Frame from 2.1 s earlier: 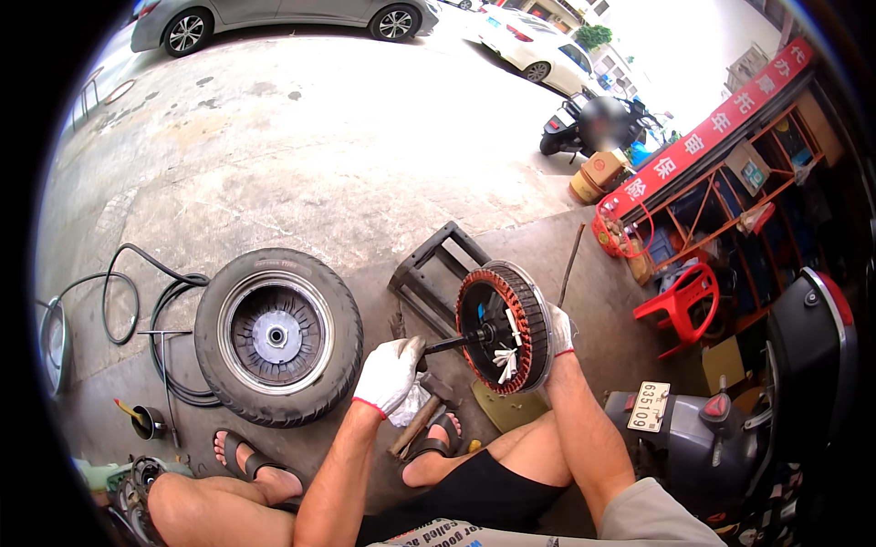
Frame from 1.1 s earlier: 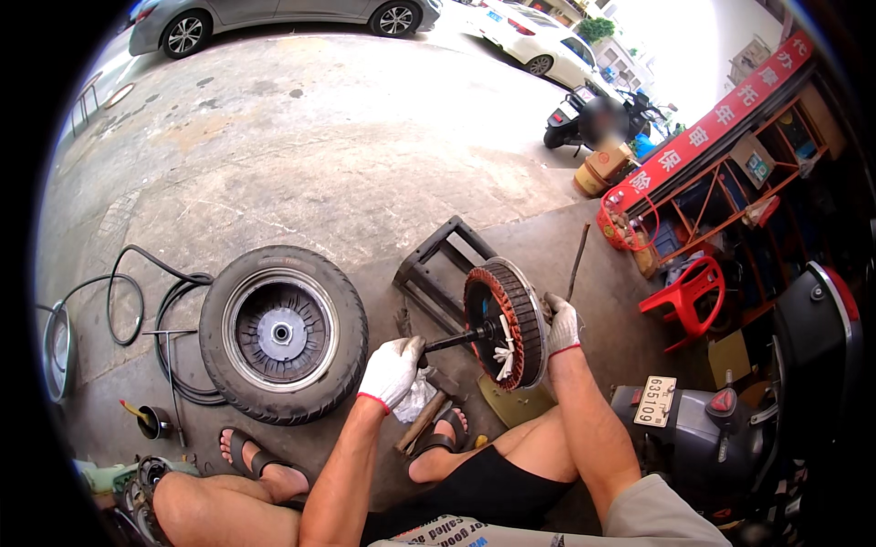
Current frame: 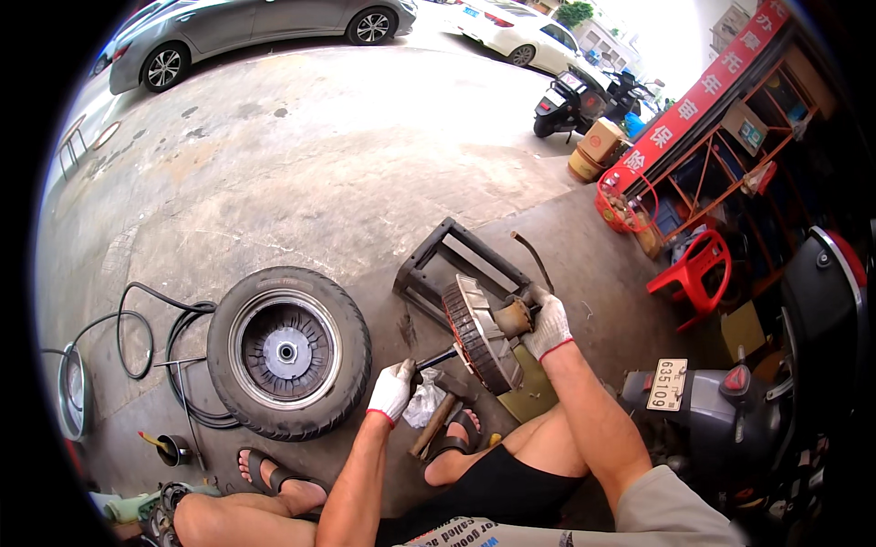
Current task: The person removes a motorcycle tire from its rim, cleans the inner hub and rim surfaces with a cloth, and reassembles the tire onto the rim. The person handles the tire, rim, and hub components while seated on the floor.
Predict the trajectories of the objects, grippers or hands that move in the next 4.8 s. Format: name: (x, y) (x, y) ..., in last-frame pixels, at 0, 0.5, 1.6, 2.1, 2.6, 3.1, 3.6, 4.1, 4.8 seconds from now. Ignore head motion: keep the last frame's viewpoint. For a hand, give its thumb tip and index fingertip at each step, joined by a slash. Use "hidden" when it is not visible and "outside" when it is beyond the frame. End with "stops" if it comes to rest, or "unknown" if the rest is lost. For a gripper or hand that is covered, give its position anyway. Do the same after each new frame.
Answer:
hub motor stator with axle and cover: (482, 334) (490, 331) (518, 321) (511, 323) (497, 332) (481, 350) (585, 326) (593, 368) (572, 333)
left hand: (412, 359)/(421, 379) (413, 351)/(420, 373) (429, 353)/(427, 357) (421, 349)/(422, 357) (427, 351)/(429, 362) (432, 379)/(438, 383) (387, 385)/(393, 391) (373, 400)/(377, 407) (366, 426)/(368, 433)
right hand: (532, 284)/(526, 290) (541, 285)/(530, 290) (576, 274)/(572, 298) (567, 278)/(560, 294) (561, 284)/(556, 294) (540, 285)/(523, 299) (606, 277)/(598, 288) (610, 343)/(606, 347) (601, 337)/(595, 337)

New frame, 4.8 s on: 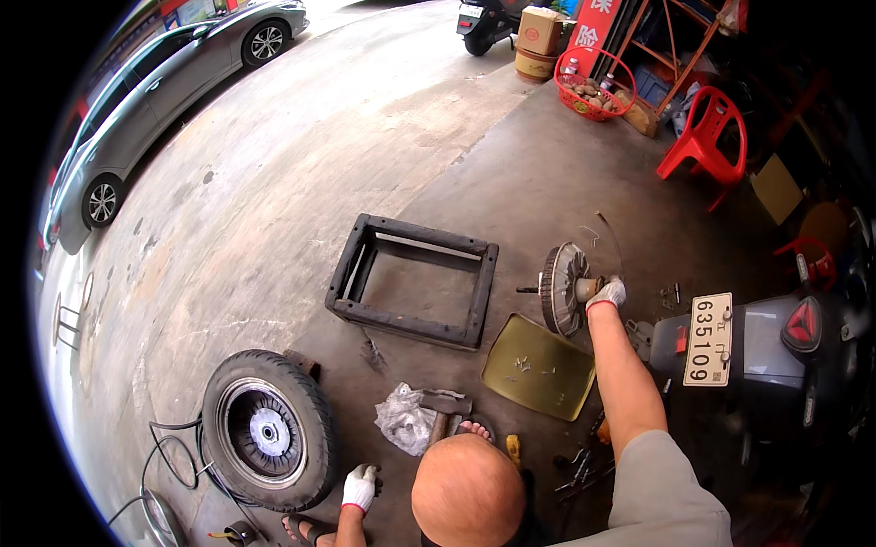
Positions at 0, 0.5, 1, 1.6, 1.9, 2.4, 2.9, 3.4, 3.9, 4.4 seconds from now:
left hand: (372, 468)/(379, 471) (376, 467)/(383, 470) (380, 469)/(387, 471) (388, 468)/(394, 470) (387, 470)/(392, 471) (384, 468)/(387, 468) (320, 446)/(320, 439) (231, 451)/(211, 450) stops
right hand: (612, 269)/(606, 270) (609, 269)/(603, 268) (611, 276)/(603, 268) (606, 273)/(597, 269) (603, 275)/(596, 274) (606, 279)/(596, 279) (617, 281)/(609, 281) (326, 368)/(319, 365) (283, 434)/(280, 428) (281, 424)/(284, 419)

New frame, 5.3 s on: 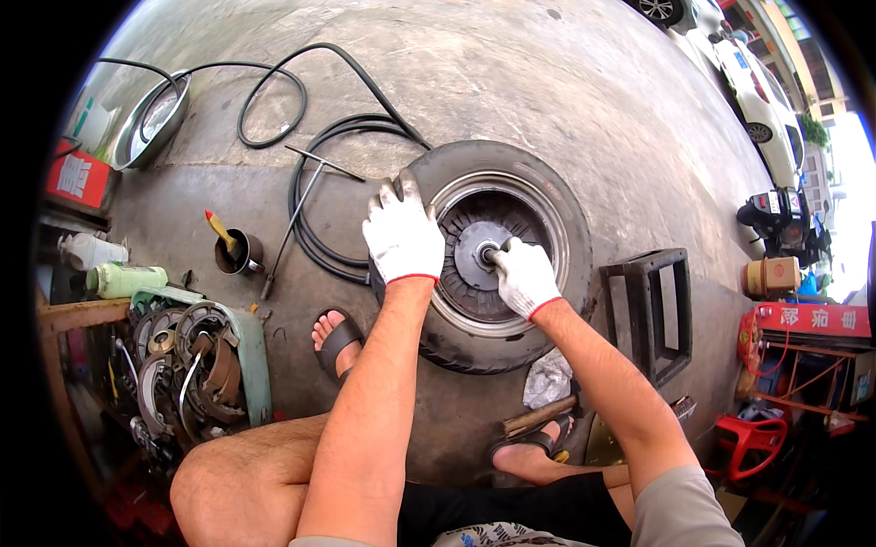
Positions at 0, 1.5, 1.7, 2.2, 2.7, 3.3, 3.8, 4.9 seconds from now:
right hand: (500, 266)/(494, 261) (493, 278)/(488, 257) (492, 278)/(488, 257) (495, 260)/(493, 257) (491, 252)/(490, 259) (487, 249)/(492, 254) (488, 250)/(493, 252) (585, 276)/(581, 269)

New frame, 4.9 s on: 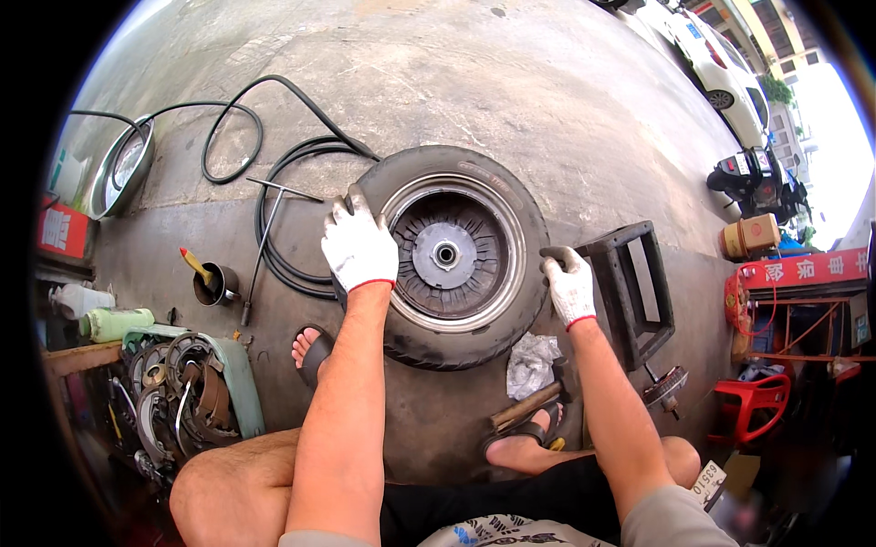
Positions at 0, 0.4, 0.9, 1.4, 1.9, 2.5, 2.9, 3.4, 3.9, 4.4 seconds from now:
scooter wheel with black tire: (445, 256) (443, 254) (443, 240) (441, 239) (447, 238) (445, 239) (445, 239) (454, 239) (446, 237) (446, 237)
left hand: (377, 218)/(349, 189) (373, 216)/(347, 187) (366, 248)/(328, 232) (363, 261)/(323, 252) (365, 258)/(333, 239) (435, 234)/(434, 221) (429, 222)/(424, 214) (414, 186)/(405, 190) (256, 150)/(257, 124) (319, 290)/(322, 266)
right hand: (546, 261)/(542, 255) (528, 327)/(519, 327) (537, 267)/(532, 269) (540, 262)/(537, 258) (541, 260)/(538, 258) (535, 259)/(534, 260) (535, 260)/(533, 261) (536, 258)/(535, 259) (540, 257)/(536, 257) (539, 286)/(523, 286)

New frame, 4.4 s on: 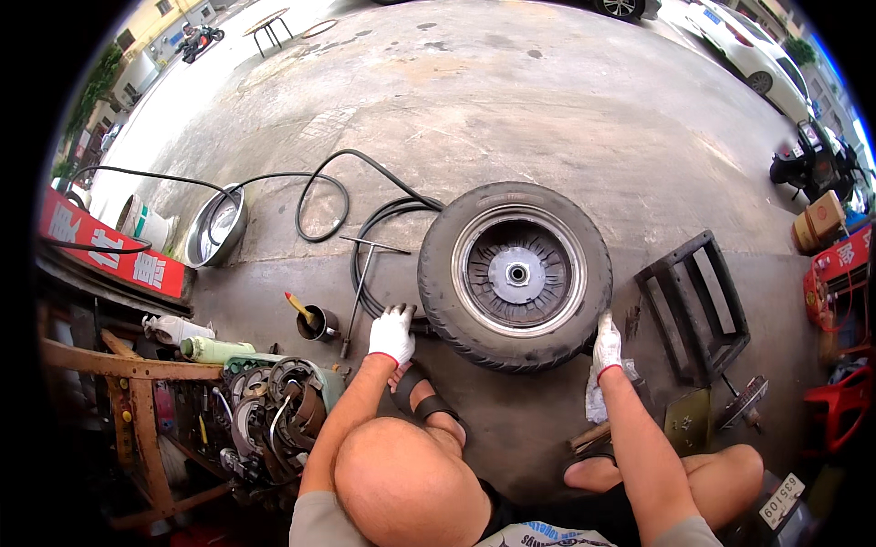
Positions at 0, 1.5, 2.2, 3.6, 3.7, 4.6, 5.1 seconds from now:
black air hose with coupler: (376, 219) (371, 206) (414, 221) (403, 221) (402, 219) (394, 220) (391, 220)
metal air blow gun: hidden (664, 533) (629, 517) (644, 347) (645, 346) (669, 321) (590, 352)
left hand: (409, 330)/(410, 309) (423, 268)/(421, 222) (488, 369)/(475, 353) (557, 381)/(508, 397) (560, 381)/(510, 399) (526, 378)/(526, 355) (490, 322)/(491, 292)
right hand: (607, 311)/(595, 314) (698, 483)/(691, 477) (628, 517)/(638, 518) (613, 323)/(608, 316) (612, 324)/(608, 317) (639, 308)/(629, 309) (570, 350)/(570, 339)

